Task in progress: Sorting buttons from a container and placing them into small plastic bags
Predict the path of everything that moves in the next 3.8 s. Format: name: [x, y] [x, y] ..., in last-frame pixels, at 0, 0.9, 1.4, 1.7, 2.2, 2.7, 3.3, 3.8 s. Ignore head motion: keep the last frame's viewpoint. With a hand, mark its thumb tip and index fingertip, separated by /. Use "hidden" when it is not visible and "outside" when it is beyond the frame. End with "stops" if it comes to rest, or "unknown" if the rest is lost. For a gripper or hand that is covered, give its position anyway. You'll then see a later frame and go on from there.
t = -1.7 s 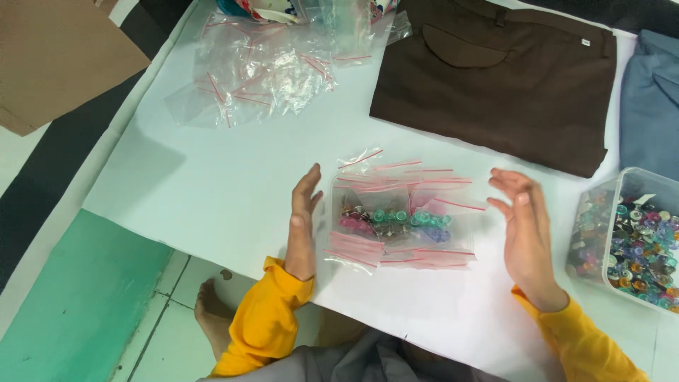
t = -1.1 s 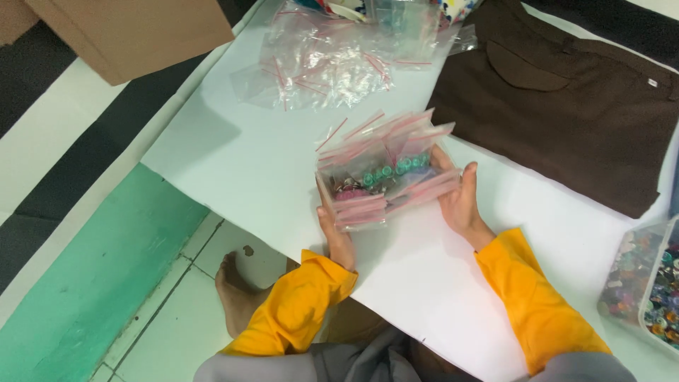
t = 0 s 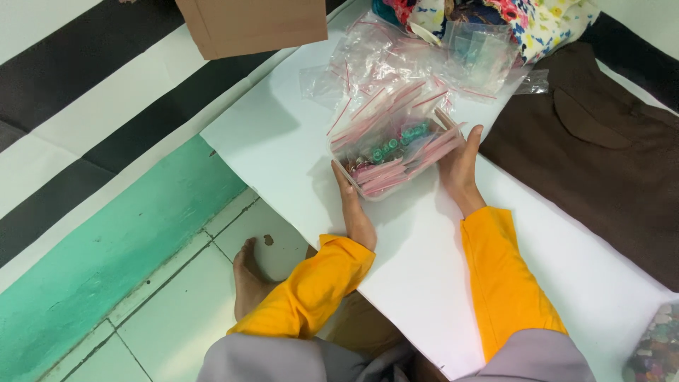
clear tub of small zip bags: [395, 146] [380, 138] stops
left hand: [346, 187]/[330, 163] [489, 246]/[493, 215] [677, 367]/outside outside [669, 346]/outside outside outside [663, 347]/[673, 342]
right hand: [485, 123]/[433, 105] [522, 265]/[532, 241] outside outside outside outside outside outside

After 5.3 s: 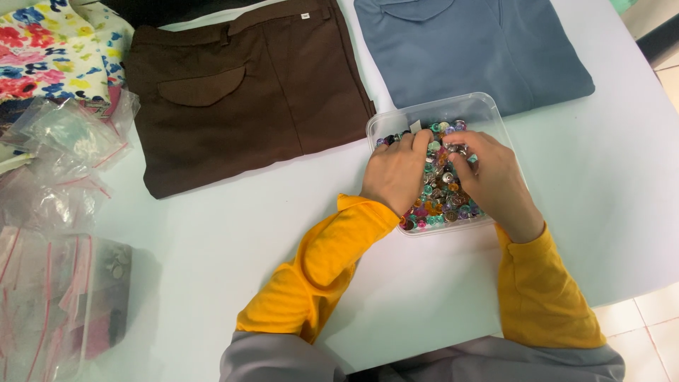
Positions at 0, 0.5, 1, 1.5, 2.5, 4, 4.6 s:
left hand: [414, 166]/[425, 140] [413, 174]/[416, 159] [413, 176]/[418, 171] [425, 165]/[429, 152] [425, 152]/[429, 138] [288, 210]/[285, 198] [288, 211]/[286, 197]
right hand: [453, 155]/[444, 140] [469, 154]/[443, 138] [444, 173]/[434, 153] [445, 166]/[441, 159] [440, 185]/[433, 172] [302, 202]/[304, 197] [306, 202]/[304, 192]

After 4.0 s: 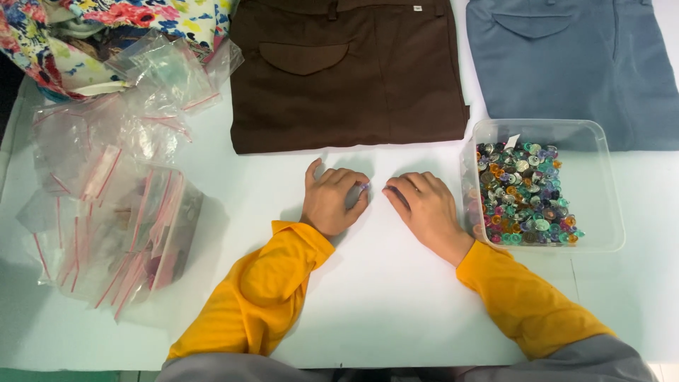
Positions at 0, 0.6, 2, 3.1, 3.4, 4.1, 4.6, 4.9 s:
translucent purple button: hidden hidden hidden [522, 139] [522, 139] [357, 201] [306, 189] [305, 187]
translucent purple button: hidden hidden hidden [540, 141] [559, 138] [400, 220] [329, 188] [329, 186]
left hand: [365, 193]/[366, 182] [366, 194]/[367, 180] [485, 156]/[488, 167] [522, 145]/[538, 131] [522, 144]/[539, 129] [361, 205]/[363, 200] [300, 196]/[305, 186] [300, 197]/[305, 181]
right hand: [386, 189]/[389, 184] [391, 189]/[393, 179] [515, 180]/[507, 180] [555, 148]/[553, 137] [589, 138]/[561, 140] [410, 239]/[400, 227] [322, 193]/[324, 188] [320, 191]/[320, 181]

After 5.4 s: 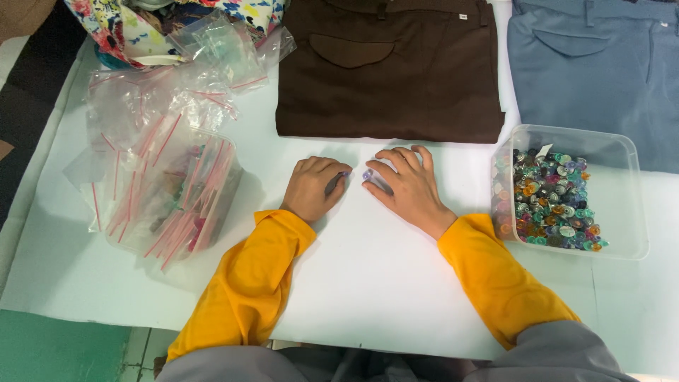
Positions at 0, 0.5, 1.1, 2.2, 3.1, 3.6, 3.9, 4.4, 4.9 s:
left hand: [343, 179]/[348, 170] [341, 179]/[347, 167] [401, 224]/[411, 212] [516, 179]/[525, 173] [506, 186]/[526, 171] [560, 161]/[572, 143] [543, 196]/[553, 181] [530, 198]/[529, 197] [570, 189]/[568, 179]
right hand: [366, 181]/[370, 165] [373, 177]/[374, 168] [420, 228]/[418, 220] [556, 199]/[551, 184] [554, 222]/[557, 176] [602, 181]/[591, 157] [590, 192]/[584, 178] [566, 200]/[563, 191] [594, 179]/[592, 170]

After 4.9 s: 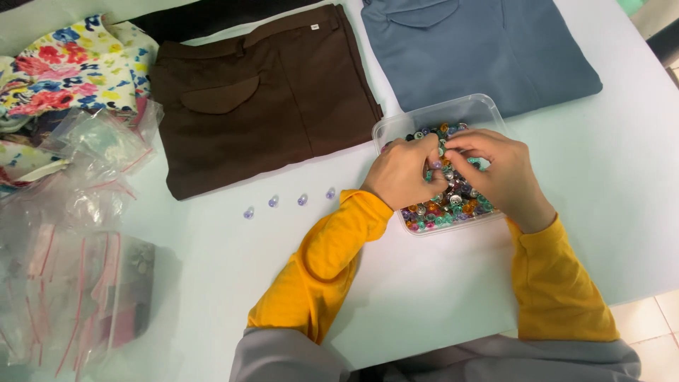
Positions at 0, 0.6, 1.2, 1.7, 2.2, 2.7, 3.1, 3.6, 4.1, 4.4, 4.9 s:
translucent purple button: [435, 164] [306, 231] [311, 229] [309, 225] [312, 223] stops
translucent purple button: hidden [328, 268] [323, 227] [332, 212] stops
left hand: [438, 170]/[428, 163] [299, 239]/[294, 234] [306, 238]/[307, 226] [304, 238]/[306, 220] [303, 231]/[302, 221] [305, 236]/[297, 218] [318, 244]/[318, 234] [428, 223]/[425, 194] [418, 185]/[419, 176] [420, 162]/[432, 136] [428, 192]/[433, 165]
right hand: [454, 154]/[447, 147] [328, 272]/[313, 264] [317, 236]/[311, 231] [324, 220]/[320, 215] [323, 222]/[319, 216] [321, 227]/[314, 209] [330, 254]/[321, 251] [445, 218]/[440, 163] [435, 191]/[433, 159] [445, 168]/[435, 143] [453, 157]/[449, 144]

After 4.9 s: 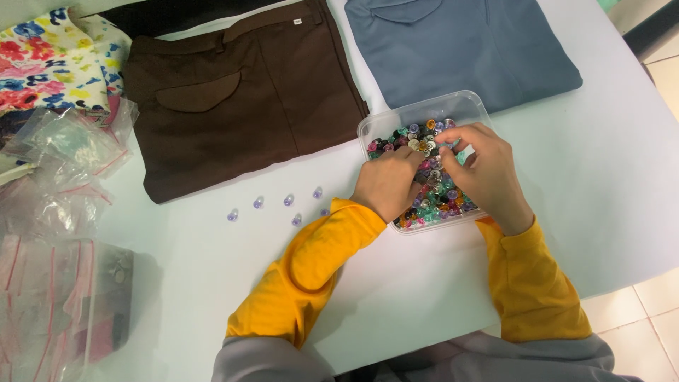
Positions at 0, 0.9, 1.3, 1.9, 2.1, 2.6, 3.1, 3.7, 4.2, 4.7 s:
translucent purple button: hidden hidden hidden hidden [413, 162] [285, 200] [209, 261] [212, 256] [209, 258] [205, 261]
translucent purple button: hidden hidden [431, 161] [443, 136] [443, 150] [398, 170] [255, 237] [262, 234] stops
left hand: [416, 187]/[420, 160] [410, 183]/[416, 167] [415, 172]/[412, 168] [412, 167]/[409, 157] [410, 161]/[416, 153] [306, 193]/[294, 175] [230, 251]/[230, 243] [237, 248]/[235, 239] [241, 253]/[226, 233] [338, 248]/[336, 234]
right hand: [441, 151]/[436, 138] [435, 180]/[423, 171] [432, 172]/[423, 157] [441, 141]/[430, 129] [451, 150]/[432, 151] [396, 179]/[387, 157] [248, 248]/[245, 243] [249, 245]/[249, 238] [263, 255]/[257, 244] [356, 217]/[353, 207]

